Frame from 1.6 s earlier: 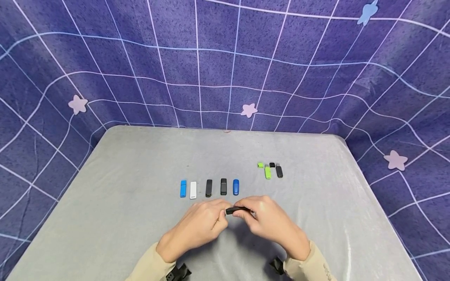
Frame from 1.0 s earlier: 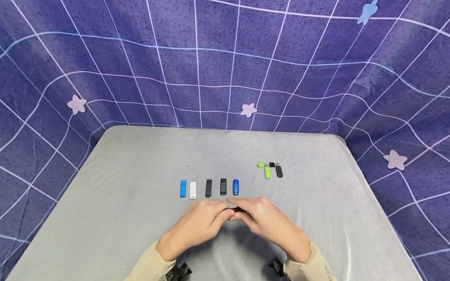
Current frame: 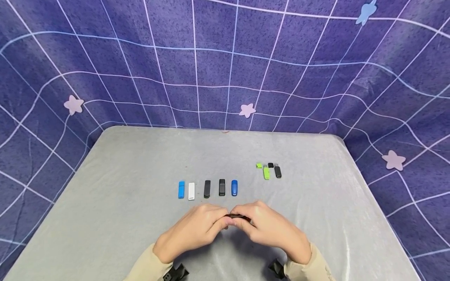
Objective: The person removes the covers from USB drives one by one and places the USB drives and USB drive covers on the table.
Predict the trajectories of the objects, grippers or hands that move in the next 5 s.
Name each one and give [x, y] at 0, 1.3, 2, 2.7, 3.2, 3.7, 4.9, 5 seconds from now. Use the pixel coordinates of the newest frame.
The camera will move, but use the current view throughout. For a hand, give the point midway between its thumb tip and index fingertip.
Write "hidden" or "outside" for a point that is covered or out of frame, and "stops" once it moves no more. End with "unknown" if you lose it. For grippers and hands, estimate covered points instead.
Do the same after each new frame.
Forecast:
black USB drive: [240, 217] [233, 219] [242, 222] [240, 225] [269, 194] [269, 177] [262, 159] [261, 159]
black USB drive cap: [229, 215] [222, 217] [229, 220] [227, 225] [200, 203] [217, 186] [241, 151] [241, 151]
left hand: [223, 224] [222, 225] [222, 228] [222, 232] [205, 204] [217, 186] [238, 150] [240, 150]
right hand: [224, 223] [221, 228] [229, 231] [228, 231] [258, 196] [263, 180] [258, 158] [257, 158]

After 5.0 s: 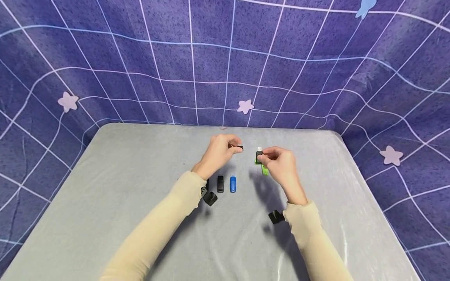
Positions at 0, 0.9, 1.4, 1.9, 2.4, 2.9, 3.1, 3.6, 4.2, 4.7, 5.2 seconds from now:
black USB drive: [259, 155] [250, 167] stops
black USB drive cap: [240, 148] [245, 161] stops
left hand: [238, 147] [241, 160] [240, 162] [240, 162] [241, 161] [241, 158] [239, 159] [224, 164] [202, 180] [195, 192] [182, 198]
right hand: [255, 155] [248, 165] [247, 166] [247, 166] [247, 166] [249, 165] [251, 163] [259, 166] [256, 176] [233, 189] [224, 186]

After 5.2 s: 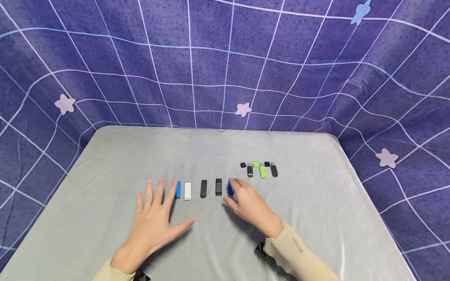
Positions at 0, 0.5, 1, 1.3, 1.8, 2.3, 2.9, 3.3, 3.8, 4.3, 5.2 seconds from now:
dark blue USB drive: [230, 189] [230, 187] [239, 189] [245, 187] [238, 193] [233, 197] [235, 201] [235, 202] [237, 209] [231, 217] [232, 210]
blue USB drive cap: [230, 182] [232, 184] [234, 186] [238, 184] [227, 191] [223, 196] [225, 199] [225, 201] hidden hidden [225, 209]
left hand: [180, 201] [180, 201] [190, 197] [197, 196] [213, 193] [217, 203] [219, 209] [220, 210] [221, 213] [218, 223] [216, 218]
right hand: [222, 188] [222, 187] [235, 192] [238, 189] [229, 194] [225, 200] [225, 205] [224, 206] [218, 211] [220, 230] [225, 219]

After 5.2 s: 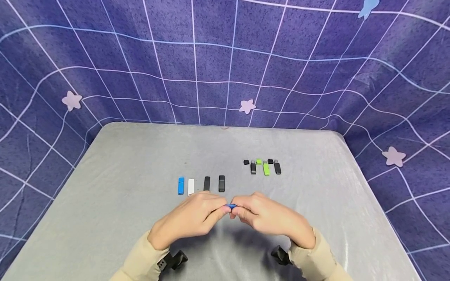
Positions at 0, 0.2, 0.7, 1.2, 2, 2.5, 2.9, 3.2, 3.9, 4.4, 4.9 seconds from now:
dark blue USB drive: [234, 206] [234, 208] [239, 209] [235, 210] [236, 213] [237, 216] [235, 216] [235, 214] stops
blue USB drive cap: [228, 205] [228, 207] [233, 210] [229, 209] [229, 212] [230, 215] [228, 215] [227, 213] [225, 209] [231, 211] [230, 211]
left hand: [218, 214] [217, 215] [226, 216] [224, 218] [222, 220] [220, 223] [219, 223] [218, 218] [220, 217] [224, 217] [223, 220]
right hand: [227, 215] [229, 217] [234, 220] [230, 220] [232, 223] [232, 227] [231, 226] [229, 222] stops

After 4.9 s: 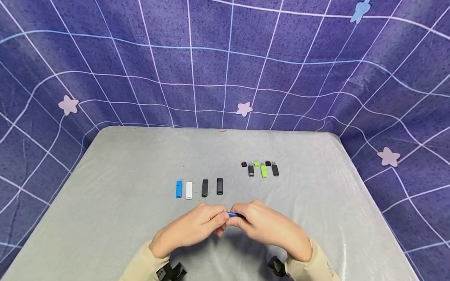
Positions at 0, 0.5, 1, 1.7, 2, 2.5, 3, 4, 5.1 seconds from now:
dark blue USB drive: [236, 215] [238, 217] [237, 219] [231, 221] [232, 222] [232, 219] [231, 219] [231, 212] [233, 194]
blue USB drive cap: [229, 214] hidden hidden [223, 220] hidden hidden hidden [227, 212] [227, 196]
left hand: [221, 223] [223, 224] [220, 225] [215, 227] [216, 227] [216, 226] [216, 227] [217, 217] [219, 199]
right hand: [226, 225] [226, 227] [226, 229] [225, 230] [222, 231] [226, 229] [226, 227] [229, 218] [224, 202]

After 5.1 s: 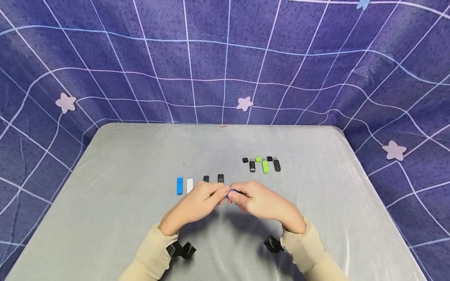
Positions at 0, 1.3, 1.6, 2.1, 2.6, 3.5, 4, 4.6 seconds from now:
dark blue USB drive: [233, 191] [236, 199] [238, 199] [238, 201] [274, 186] [263, 163] [252, 157] [242, 161]
blue USB drive cap: [228, 194] [232, 200] [234, 201] [233, 203] [226, 186] [214, 160] [228, 149] [230, 156]
right hand: [225, 200] [231, 204] [232, 204] [235, 207] [271, 191] [258, 160] [248, 155] [238, 160]

